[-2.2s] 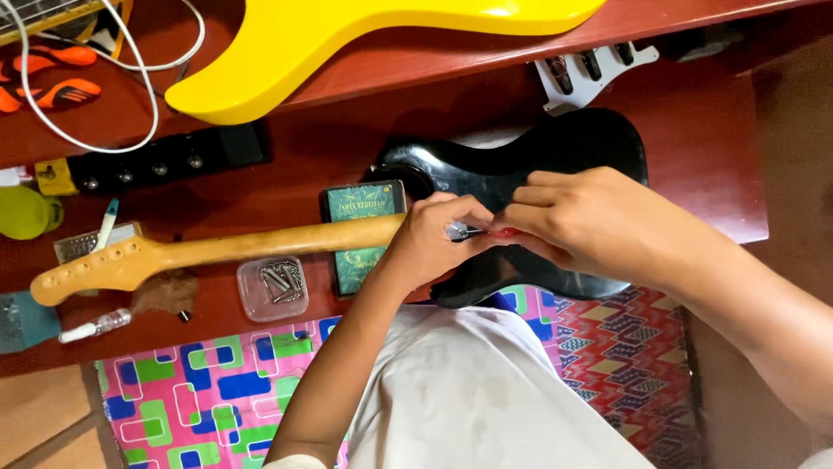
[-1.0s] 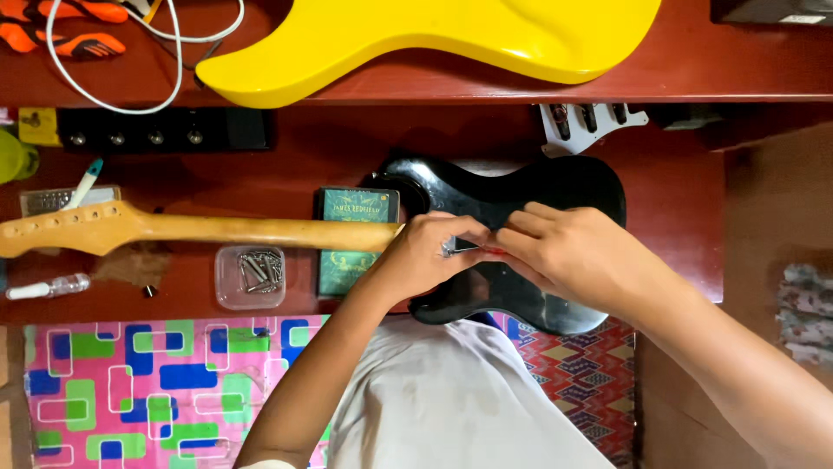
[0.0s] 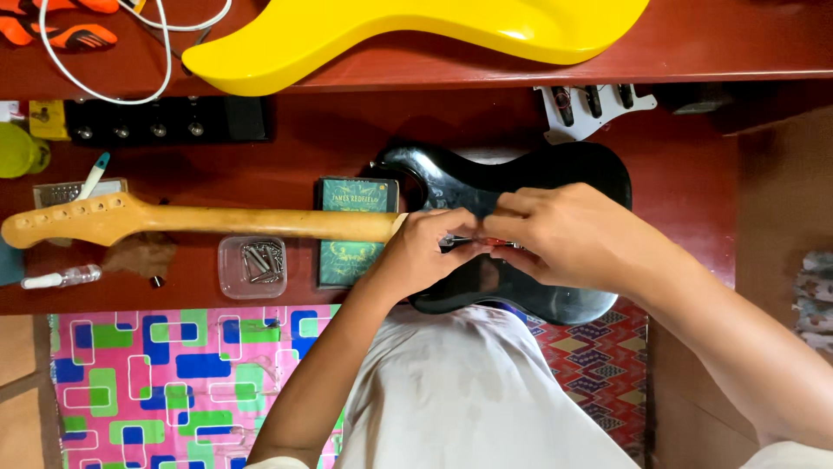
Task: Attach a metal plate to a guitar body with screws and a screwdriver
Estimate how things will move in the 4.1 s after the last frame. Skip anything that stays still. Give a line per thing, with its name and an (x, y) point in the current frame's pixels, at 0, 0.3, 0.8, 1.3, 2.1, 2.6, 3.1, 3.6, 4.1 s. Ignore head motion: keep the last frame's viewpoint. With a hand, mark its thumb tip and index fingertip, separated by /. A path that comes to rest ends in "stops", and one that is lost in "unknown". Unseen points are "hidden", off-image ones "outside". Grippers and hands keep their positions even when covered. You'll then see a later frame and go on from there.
red-handled screwdriver: (487, 241) (476, 238) (482, 241) (476, 236) (480, 237) (476, 243) (480, 239) (468, 238) (473, 248)
left hand: (483, 248)/(487, 239) (484, 259)/(487, 242) (479, 256)/(486, 247) (478, 242)/(485, 239) (478, 246)/(477, 233) (482, 248)/(490, 213) (477, 244)/(480, 235) (473, 243)/(476, 232) (478, 250)/(487, 241)
right hand: (500, 254)/(501, 240) (484, 244)/(495, 233) (480, 251)/(487, 239) (481, 241)/(499, 234) (488, 257)/(493, 237) (491, 265)/(498, 246) (496, 256)/(498, 239) (485, 251)/(487, 239) (482, 260)/(485, 245)

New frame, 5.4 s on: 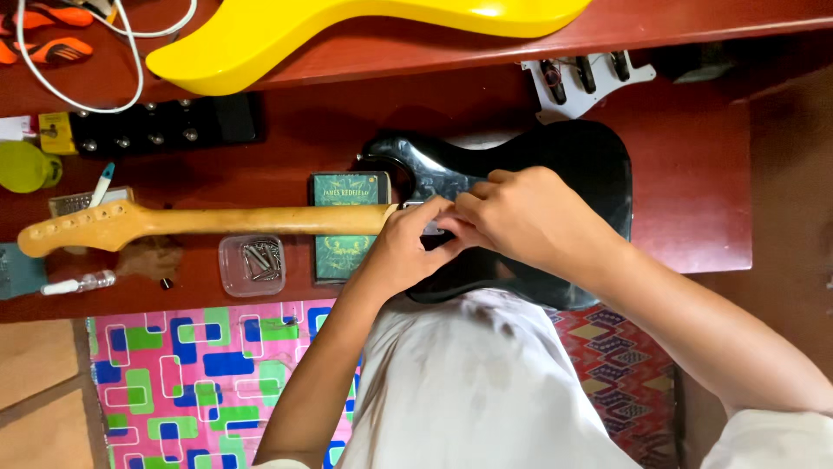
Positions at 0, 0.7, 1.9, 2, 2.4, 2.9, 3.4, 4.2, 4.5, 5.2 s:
red-handled screwdriver: (449, 224) (450, 224) (443, 227) (441, 225) (444, 228) (454, 229) (457, 227) (454, 217) (465, 201) (565, 164)
left hand: (461, 244)/(460, 225) (454, 226)/(460, 217) (458, 233)/(461, 223) (456, 234)/(458, 218) (460, 238)/(451, 229) (461, 237)/(460, 223) (428, 240)/(432, 202) (430, 242)/(434, 207) (428, 242)/(433, 199) (412, 241)/(408, 202)
right hand: (460, 228)/(478, 220) (470, 242)/(468, 224) (462, 231)/(467, 225) (461, 230)/(466, 222) (460, 235)/(471, 230) (463, 234)/(470, 226) (468, 231)/(479, 227) (460, 222)/(465, 215) (466, 204)/(478, 194) (577, 157)/(586, 157)

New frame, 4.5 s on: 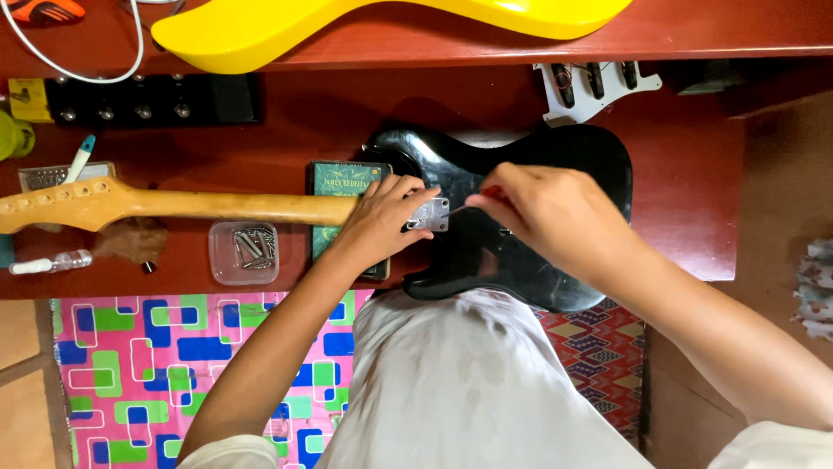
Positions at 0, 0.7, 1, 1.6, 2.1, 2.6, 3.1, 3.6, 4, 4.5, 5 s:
red-handled screwdriver: (479, 201) (582, 170) (573, 170) (562, 176) (563, 193) (420, 269) (348, 268) (311, 267) (229, 258) (374, 288) (450, 222)
silver screw: hidden hidden hidden hidden hidden hidden hidden hidden hidden (335, 269) (433, 204)
left hand: (428, 238)/(437, 195) (413, 237)/(411, 196) (413, 236)/(413, 196) (413, 237)/(413, 195) (396, 256)/(387, 191) (234, 257)/(249, 235) (198, 281)/(205, 266) (194, 282)/(198, 270) (176, 282)/(182, 262) (323, 275)/(328, 269) (412, 238)/(393, 180)
right hand: (480, 204)/(492, 194) (595, 163)/(603, 164) (584, 166)/(594, 165) (569, 176)/(579, 171) (581, 174)/(591, 184) (402, 240)/(412, 260) (251, 270)/(257, 267) (260, 253)/(258, 261) (210, 266)/(227, 257) (355, 275)/(350, 263) (436, 213)/(435, 205)

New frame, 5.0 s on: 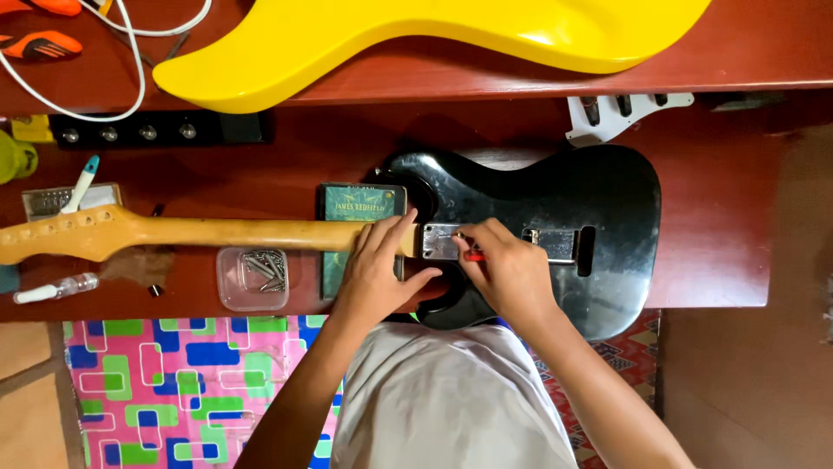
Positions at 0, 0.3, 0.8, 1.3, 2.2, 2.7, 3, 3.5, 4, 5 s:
red-handled screwdriver: (475, 255) (462, 243) (460, 247) (457, 242) (539, 227) (492, 241) (487, 241) (482, 241) (478, 242) (455, 220)
silver screw: (457, 236) (441, 227) (429, 228) (430, 228) (432, 229) (432, 229) (432, 229) (430, 228) hidden hidden
left hand: (435, 270)/(414, 210) (434, 271)/(424, 212) (424, 265)/(424, 219) (430, 272)/(425, 211) (428, 236)/(430, 225) (427, 234)/(430, 227) (428, 234)/(432, 227) (429, 232)/(432, 225) (483, 255)/(484, 229) (468, 231)/(469, 202)
right hand: (460, 246)/(460, 236) (453, 241)/(453, 228) (442, 250)/(446, 239) (445, 253)/(446, 232) (514, 198)/(482, 193) (506, 208)/(474, 248) (501, 211)/(470, 248) (467, 210)/(461, 250) (455, 224)/(477, 247) (449, 229)/(462, 222)

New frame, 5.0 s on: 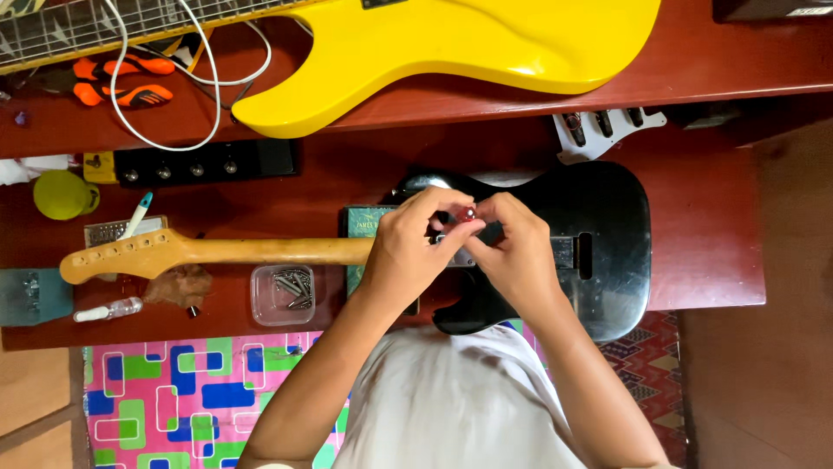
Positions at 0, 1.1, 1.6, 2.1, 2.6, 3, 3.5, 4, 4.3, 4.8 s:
red-handled screwdriver: (465, 216) (456, 217) (465, 219) (467, 220) (468, 218) (453, 220) (446, 227) (463, 233) (461, 227) (470, 235)
left hand: (476, 222)/(475, 197) (465, 222)/(468, 200) (483, 227)/(478, 198) (478, 223)/(481, 202) (474, 223)/(478, 193) (459, 227)/(464, 202) (449, 228)/(461, 213) (472, 240)/(473, 218) (466, 231)/(476, 215) (476, 240)/(479, 221)
right hand: (460, 228)/(471, 220) (456, 228)/(457, 217) (455, 225)/(464, 216) (460, 230)/(471, 215) (459, 229)/(464, 227) (446, 227)/(446, 225) (444, 231)/(446, 222) (452, 233)/(469, 234) (453, 233)/(463, 229) (450, 239)/(472, 238)

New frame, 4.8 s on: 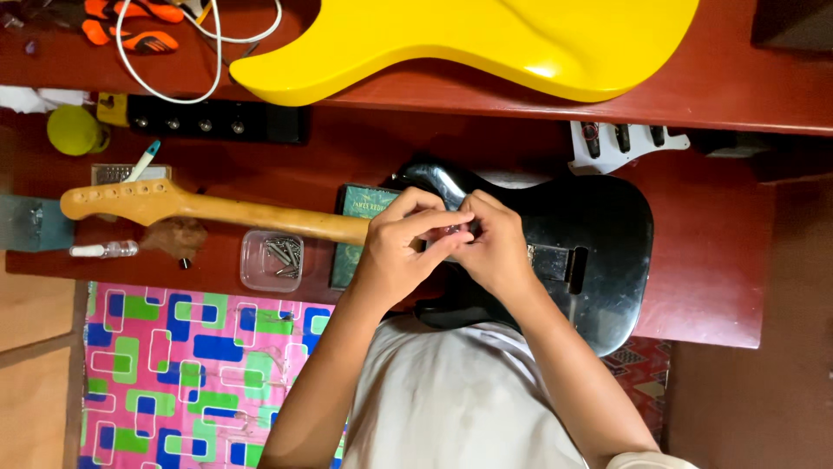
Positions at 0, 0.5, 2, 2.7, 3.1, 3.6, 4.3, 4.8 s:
right hand: (439, 230)/(461, 233) (443, 226)/(455, 222) (449, 232)/(452, 229) (454, 226)/(460, 228) (459, 225)/(457, 228) (447, 232)/(457, 227) (452, 231)/(458, 232) (443, 228)/(449, 228)

